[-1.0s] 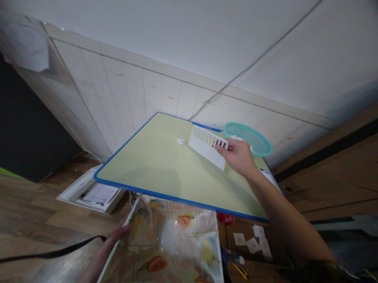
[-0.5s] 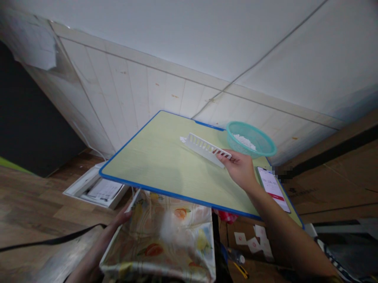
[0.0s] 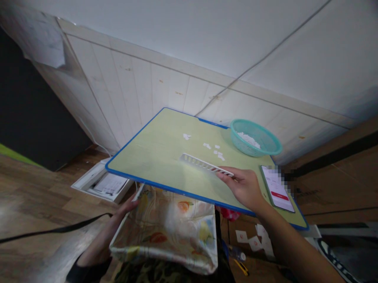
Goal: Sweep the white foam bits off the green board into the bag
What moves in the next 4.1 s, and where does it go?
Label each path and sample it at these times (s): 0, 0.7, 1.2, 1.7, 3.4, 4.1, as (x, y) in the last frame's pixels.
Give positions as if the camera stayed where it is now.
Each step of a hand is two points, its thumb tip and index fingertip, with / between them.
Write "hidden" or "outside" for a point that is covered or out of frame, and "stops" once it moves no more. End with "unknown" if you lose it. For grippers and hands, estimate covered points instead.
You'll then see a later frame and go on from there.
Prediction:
white slotted plastic scraper: (206, 166) (210, 192) (215, 192) (202, 132) (190, 117) (181, 116)
left hand: (139, 198)/(144, 192) (144, 198)/(152, 194) (142, 201)/(143, 192) (142, 198)/(148, 191) (142, 206)/(147, 194) (140, 201)/(145, 189)
right hand: (221, 175)/(215, 170) (230, 199)/(223, 194) (235, 199)/(228, 193) (213, 136)/(210, 132) (200, 120)/(200, 118) (191, 118)/(191, 117)

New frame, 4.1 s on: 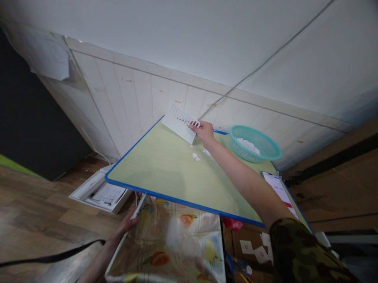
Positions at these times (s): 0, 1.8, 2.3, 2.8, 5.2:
white slotted plastic scraper: (181, 124) (203, 127) (193, 125) (200, 132) (179, 148)
right hand: (190, 126)/(191, 125) (212, 132)/(211, 130) (203, 129)/(204, 128) (206, 133)/(206, 131) (189, 148)/(190, 146)

